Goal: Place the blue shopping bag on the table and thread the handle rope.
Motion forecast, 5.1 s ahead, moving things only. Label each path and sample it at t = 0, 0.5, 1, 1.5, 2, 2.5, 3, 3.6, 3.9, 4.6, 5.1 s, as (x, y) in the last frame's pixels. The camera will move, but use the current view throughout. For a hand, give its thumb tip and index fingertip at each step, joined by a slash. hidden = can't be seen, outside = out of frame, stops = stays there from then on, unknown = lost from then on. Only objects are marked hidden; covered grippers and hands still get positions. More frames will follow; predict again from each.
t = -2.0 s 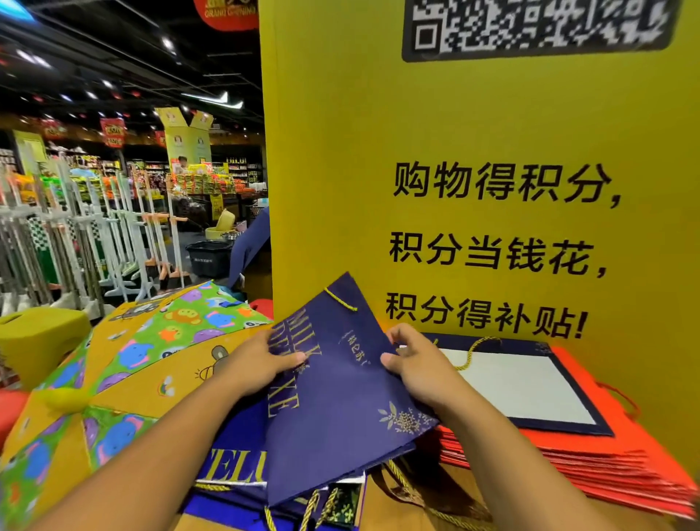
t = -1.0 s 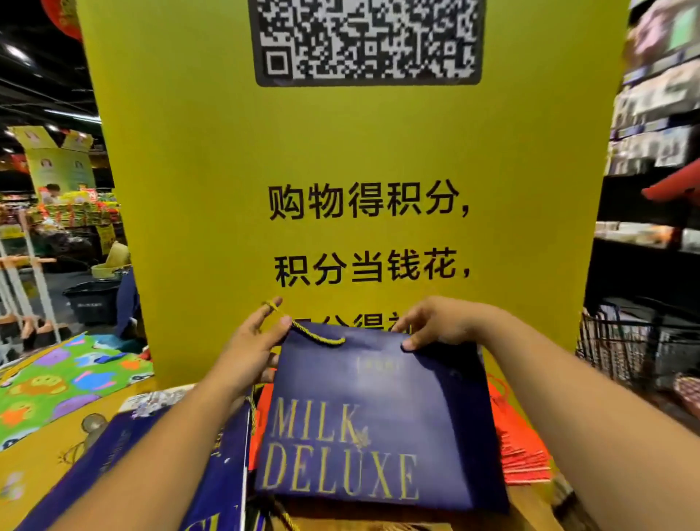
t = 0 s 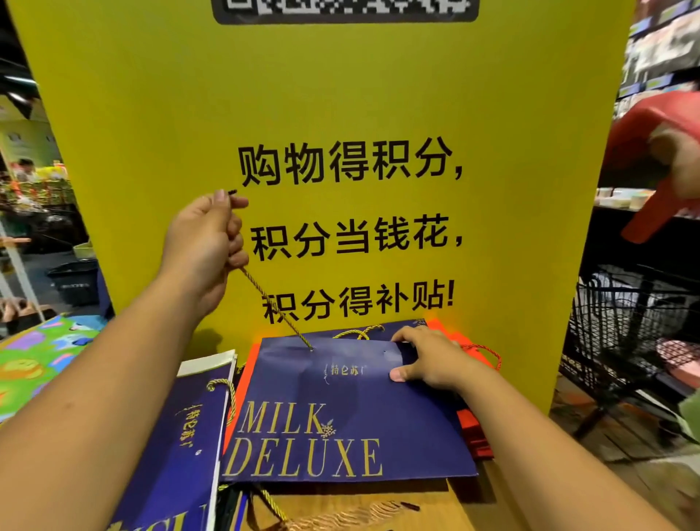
blue Milk Deluxe paper bag with gold rope handles: (348, 409) (357, 419) (357, 423) (360, 425) (361, 420) (358, 424) (356, 426) (358, 420) (356, 418) (356, 415) (383, 353)
left hand: (224, 191)/(246, 201) (367, 329)/(374, 327) (377, 359)/(380, 358) (380, 360)/(378, 364) (386, 368)/(367, 360) (383, 374)/(366, 373) (388, 359)/(370, 349) (384, 354)/(376, 340) (374, 347)/(370, 356) (313, 304)/(310, 312) (381, 297)/(364, 276)
right hand: (389, 372)/(391, 340) (390, 372)/(391, 338) (387, 375)/(388, 340) (387, 375)/(387, 340) (395, 359)/(391, 358) (378, 360)/(373, 362) (416, 293)/(418, 293) (440, 269)/(440, 268) (396, 363)/(403, 349) (393, 361)/(403, 338) (450, 277)/(463, 281)

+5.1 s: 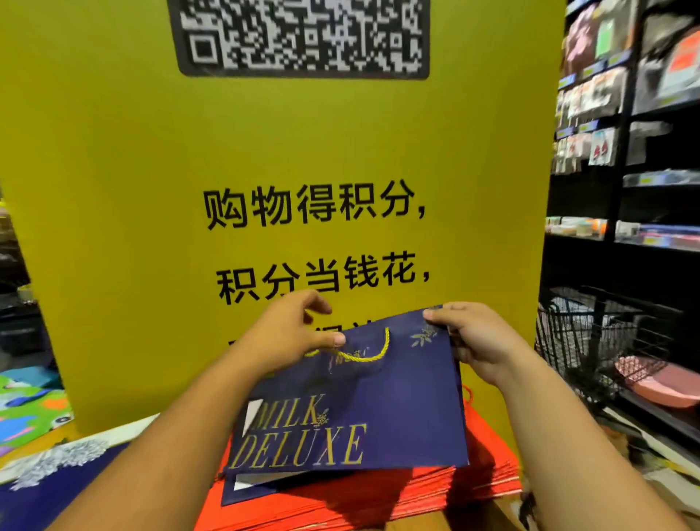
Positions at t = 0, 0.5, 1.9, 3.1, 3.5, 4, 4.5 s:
blue Milk Deluxe paper bag with gold rope handles: (355, 400) (291, 353) (342, 433) (343, 450) (342, 448) (338, 447) (335, 454)
left hand: (351, 341)/(334, 319) (340, 371)/(339, 322) (294, 411)/(275, 372) (276, 391)/(267, 384) (276, 391)/(268, 385) (287, 393)/(269, 388) (293, 396)/(278, 396)
right hand: (418, 317)/(430, 320) (317, 242)/(310, 252) (361, 351)/(356, 347) (296, 386)/(293, 385) (291, 388)/(290, 386) (294, 381)/(292, 379) (299, 379)/(293, 376)

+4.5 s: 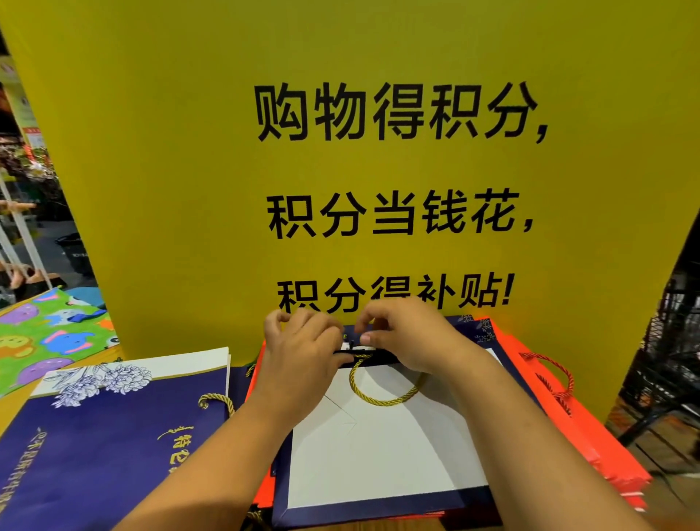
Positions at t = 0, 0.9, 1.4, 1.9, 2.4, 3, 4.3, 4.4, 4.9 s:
blue Milk Deluxe paper bag with gold rope handles: (399, 425) (397, 426) (394, 423) (379, 414) (399, 401) (399, 403) (405, 426) stops
blue and white Telunsu paper bag with gold rope handles: (107, 447) (107, 447) (107, 447) (107, 447) (107, 447) (107, 447) (3, 411) (53, 380) (438, 272)
left hand: (350, 352)/(333, 350) (340, 339)/(329, 339) (329, 332)/(318, 336) (323, 342)/(309, 335) (381, 415)/(344, 346) (374, 420)/(347, 349) outside outside (371, 363)/(348, 266)
right hand: (358, 334)/(352, 328) (399, 279)/(399, 285) (381, 353)/(378, 355) (419, 369)/(403, 334) (428, 363)/(434, 321) (419, 371)/(436, 325) (157, 340)/(162, 334) (215, 294)/(228, 271) (491, 219)/(498, 190)

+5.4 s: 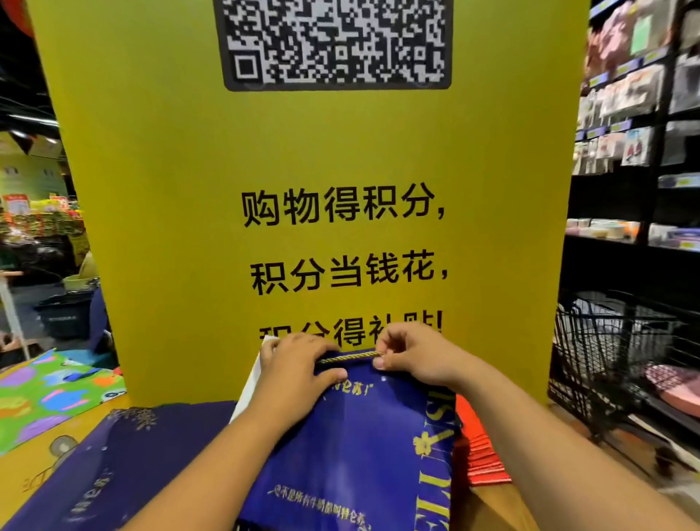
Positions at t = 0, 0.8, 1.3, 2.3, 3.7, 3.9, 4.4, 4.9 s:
blue and white Telunsu paper bag with gold rope handles: (348, 447) (312, 445) (327, 436) (333, 454) (345, 461) (342, 459) (340, 463) (334, 442)
left hand: (346, 362)/(339, 348) (289, 337)/(294, 325) (271, 303)/(270, 293) (330, 330)/(329, 323) (356, 387)/(362, 386) (360, 391)/(361, 389) (365, 391)/(361, 396) (363, 391)/(342, 396)
right hand: (371, 365)/(378, 360) (361, 404)/(382, 383) (379, 360)/(393, 355) (380, 389)/(394, 381) (381, 386)/(384, 375) (380, 384)/(382, 364) (371, 389)/(372, 369) (363, 357)/(383, 375)

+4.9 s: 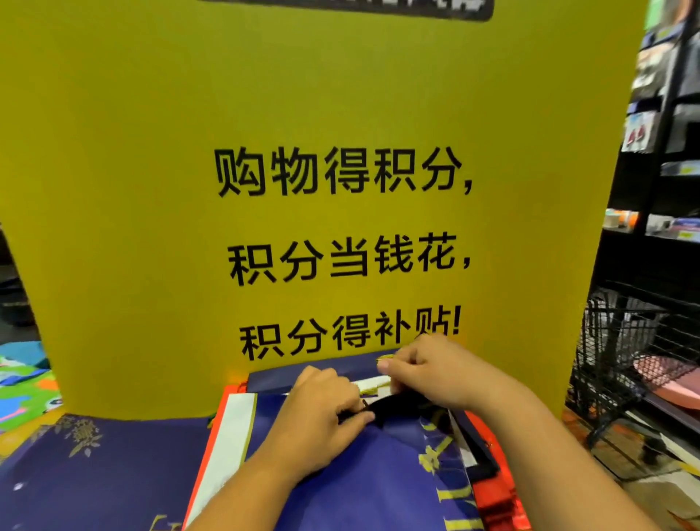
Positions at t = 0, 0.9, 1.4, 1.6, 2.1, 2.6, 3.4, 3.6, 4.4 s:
blue and white Telunsu paper bag with gold rope handles: (339, 482) (345, 474) (351, 471) (346, 477) (349, 476) (351, 445) (309, 353) (272, 296) (360, 432)
left hand: (375, 412)/(348, 419) (371, 414)/(364, 377) (363, 400)/(367, 373) (350, 390)/(351, 399) (262, 337)/(249, 353) (224, 285)/(225, 308) (347, 287)/(374, 262) (181, 215)/(207, 189) (328, 410)/(294, 403)
right hand: (375, 368)/(400, 391) (454, 294)/(446, 301) (461, 281)/(464, 273) (404, 365)/(399, 363) (392, 394)/(397, 392) (413, 366)/(421, 365) (430, 164)/(391, 196) (397, 254)/(382, 236) (443, 375)/(461, 386)

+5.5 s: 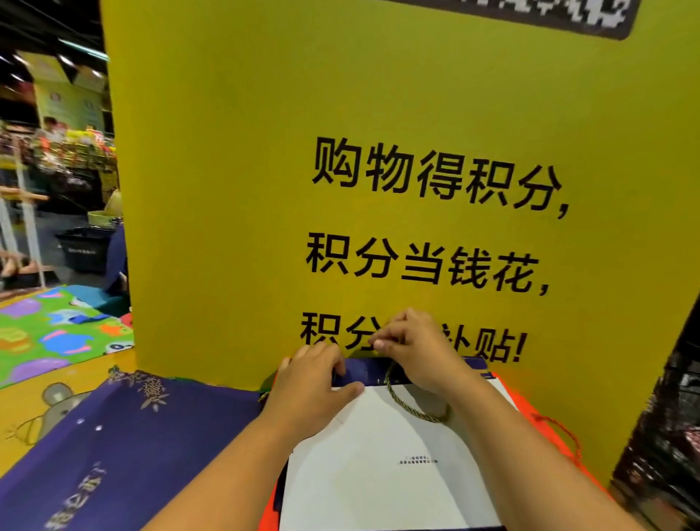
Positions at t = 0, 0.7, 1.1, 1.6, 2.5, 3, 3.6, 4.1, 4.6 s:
blue and white Telunsu paper bag with gold rope handles: (405, 454) (410, 459) (410, 462) (406, 467) (412, 467) (413, 463) (413, 459) (411, 451) (419, 390)
left hand: (365, 381)/(342, 373) (351, 372)/(353, 354) (345, 369)/(354, 356) (364, 389)/(348, 382) (362, 382)/(350, 376) (358, 375)/(354, 365) (350, 368)/(345, 366) (349, 356)/(345, 355) (337, 297)/(332, 309)
right hand: (374, 346)/(367, 344) (366, 373)/(361, 376) (360, 369)/(357, 361) (383, 343)/(379, 351) (490, 296)/(480, 294) (406, 350)/(404, 349) (435, 327)/(438, 328) (491, 294)/(511, 320) (563, 302)/(556, 313)

